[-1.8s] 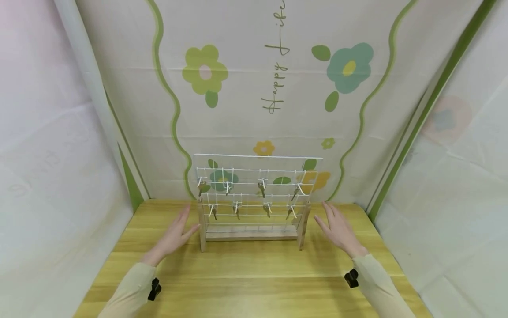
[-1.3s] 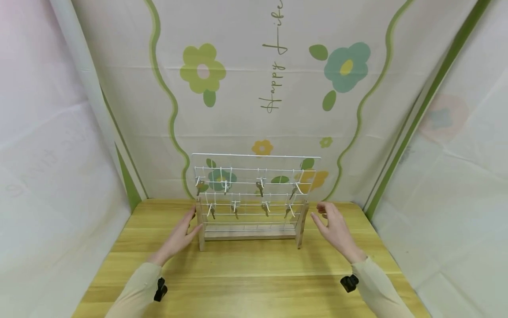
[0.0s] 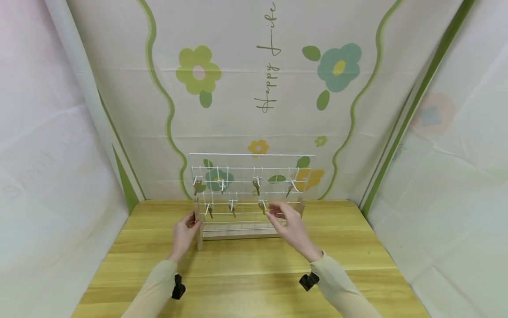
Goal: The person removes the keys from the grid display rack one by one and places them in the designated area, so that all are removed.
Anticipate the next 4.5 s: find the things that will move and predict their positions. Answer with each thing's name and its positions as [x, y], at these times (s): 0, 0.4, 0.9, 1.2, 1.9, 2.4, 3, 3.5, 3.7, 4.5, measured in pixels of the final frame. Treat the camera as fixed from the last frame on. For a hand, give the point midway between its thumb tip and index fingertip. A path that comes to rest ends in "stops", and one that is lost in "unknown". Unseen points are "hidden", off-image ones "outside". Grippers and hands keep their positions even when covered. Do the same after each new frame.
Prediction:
small metal key with ring: [198, 185] [198, 185] [198, 185] [198, 185] [198, 185] [198, 185] [195, 190] [192, 193] [191, 192] [194, 203]
right hand: [267, 212] [249, 210] [229, 204] [218, 202] [200, 194] [197, 185] [192, 186] [193, 188] [192, 188] [197, 198]

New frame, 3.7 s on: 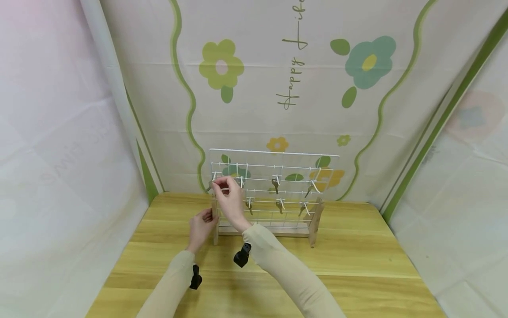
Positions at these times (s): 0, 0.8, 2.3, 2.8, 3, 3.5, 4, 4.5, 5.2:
small metal key with ring: [210, 187] [213, 199] [233, 251] [233, 257] stops
right hand: [211, 184] [217, 195] [234, 245] [234, 252] [233, 253] [231, 256] [231, 256] [231, 257] [236, 240]

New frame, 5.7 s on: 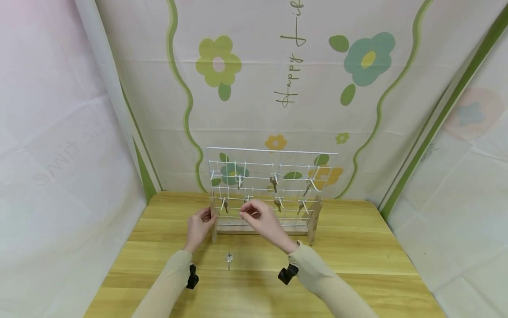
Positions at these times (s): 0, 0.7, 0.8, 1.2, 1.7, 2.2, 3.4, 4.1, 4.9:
small metal key with ring: [239, 184] [239, 184] [239, 184] [239, 184] [239, 184] [237, 186] [237, 192] [236, 220] [240, 246]
right hand: [238, 215] [242, 187] [242, 185] [241, 182] [241, 181] [241, 182] [240, 190] [237, 215] [240, 244]

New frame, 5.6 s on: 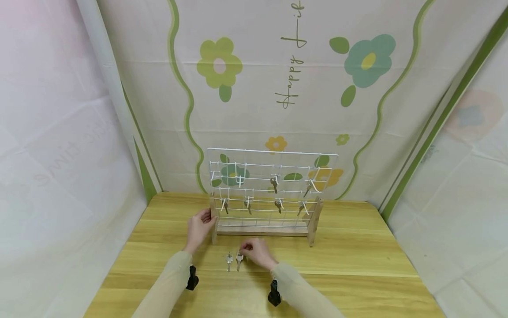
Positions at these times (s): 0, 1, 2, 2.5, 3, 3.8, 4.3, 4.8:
right hand: [239, 255] [237, 255] [240, 255] [243, 240] [252, 225] [278, 188] [280, 180] [277, 181]

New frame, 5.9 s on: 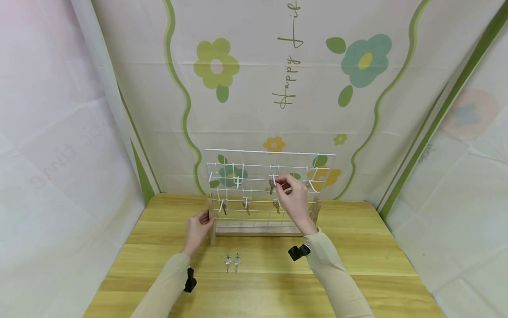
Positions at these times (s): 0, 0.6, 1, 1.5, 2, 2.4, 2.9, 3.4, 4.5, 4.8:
small metal key with ring: [271, 185] [271, 195] [267, 208] [261, 227] [255, 244] [252, 252] [249, 258] [247, 260] stops
right hand: [276, 183] [276, 190] [271, 205] [264, 224] [257, 240] [255, 249] [252, 254] [250, 257] stops

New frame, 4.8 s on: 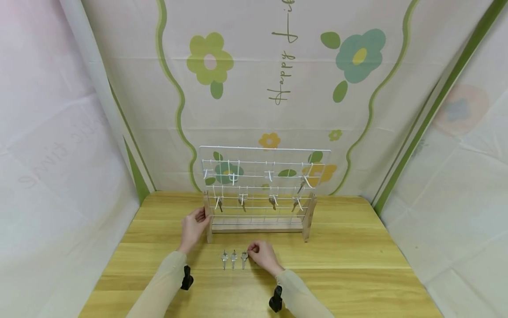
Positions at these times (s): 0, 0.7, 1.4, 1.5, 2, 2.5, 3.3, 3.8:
right hand: [248, 255] [251, 254] [269, 231] [273, 227] [290, 210] [309, 189] [307, 183] [310, 187]

